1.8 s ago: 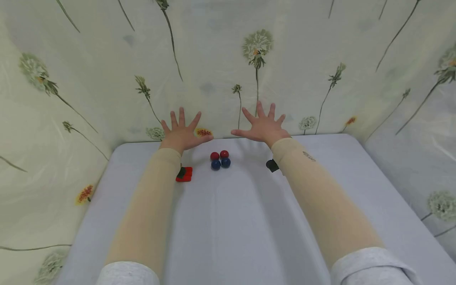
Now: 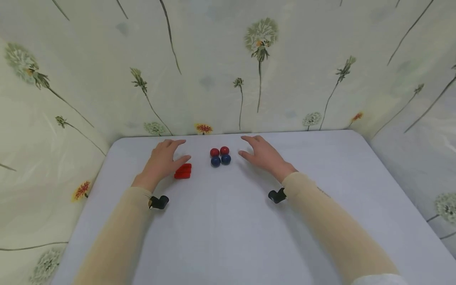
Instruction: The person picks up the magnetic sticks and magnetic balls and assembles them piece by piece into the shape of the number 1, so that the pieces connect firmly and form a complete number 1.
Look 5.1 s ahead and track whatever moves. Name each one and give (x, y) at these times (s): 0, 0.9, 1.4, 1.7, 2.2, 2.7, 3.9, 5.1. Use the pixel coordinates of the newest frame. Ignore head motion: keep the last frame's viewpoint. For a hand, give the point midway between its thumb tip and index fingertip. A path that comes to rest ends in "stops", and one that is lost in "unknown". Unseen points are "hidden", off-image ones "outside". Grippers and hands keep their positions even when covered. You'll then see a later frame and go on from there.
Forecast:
blue magnetic ball: (226, 159) (226, 159) (226, 159) (226, 159) (227, 161) (229, 162) (243, 163) (242, 164)
left hand: (198, 149) (191, 173) (192, 176) stops
right hand: (249, 145) (238, 156) (235, 158) (234, 159) (234, 161) (237, 161) (250, 159) (251, 162)

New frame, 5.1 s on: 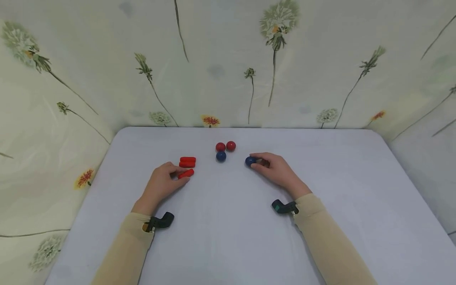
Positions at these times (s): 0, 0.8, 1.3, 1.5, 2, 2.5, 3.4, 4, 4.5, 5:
red magnetic stick: (186, 173) (210, 176) (225, 175) (230, 173) (235, 170) (237, 170) (241, 172) stops
left hand: (198, 174) (221, 175) (236, 174) (241, 172) (245, 169) (246, 170) (251, 172) (250, 175) stops

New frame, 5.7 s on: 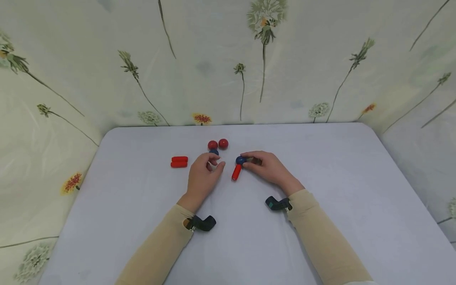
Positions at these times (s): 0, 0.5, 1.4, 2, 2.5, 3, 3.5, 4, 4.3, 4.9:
blue magnetic ball: (214, 153) (214, 153) (213, 156) (215, 159) (214, 159) (215, 161) (216, 162) (214, 171) (215, 175) (216, 175)
left hand: (231, 160) (224, 154) (226, 155) (227, 156) (226, 158) (228, 158) (227, 160) (226, 169) (226, 173) (227, 174)

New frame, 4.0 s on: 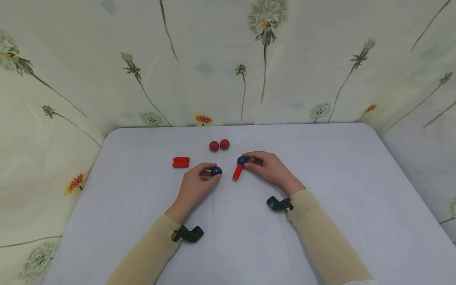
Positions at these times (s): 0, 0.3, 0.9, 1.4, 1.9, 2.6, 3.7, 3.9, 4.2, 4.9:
blue magnetic ball: (216, 172) (216, 176) (217, 176) (220, 178) (222, 180) (227, 182) stops
left hand: (227, 169) (227, 174) (228, 175) (231, 177) (232, 180) (238, 181) stops

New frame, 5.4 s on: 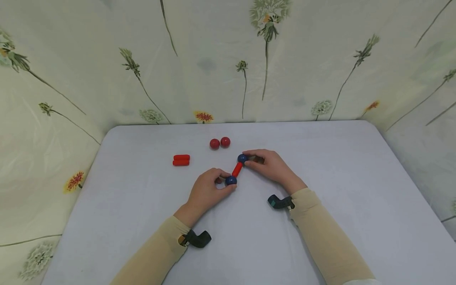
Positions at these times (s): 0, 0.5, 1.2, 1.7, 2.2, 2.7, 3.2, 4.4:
left hand: (242, 180) (242, 180) (216, 171) (201, 166) (193, 163) (192, 163) (194, 165) (196, 166)

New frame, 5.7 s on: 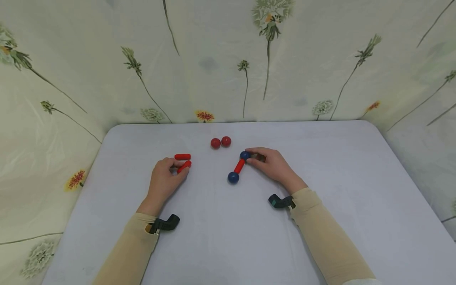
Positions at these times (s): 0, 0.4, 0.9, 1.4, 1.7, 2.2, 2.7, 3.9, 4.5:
red magnetic stick: (185, 167) (188, 169) (198, 172) (207, 177) (213, 180) (218, 184) (220, 184) (224, 185) (224, 185)
left hand: (196, 166) (199, 168) (209, 172) (218, 177) (224, 180) (229, 183) (231, 184) stops

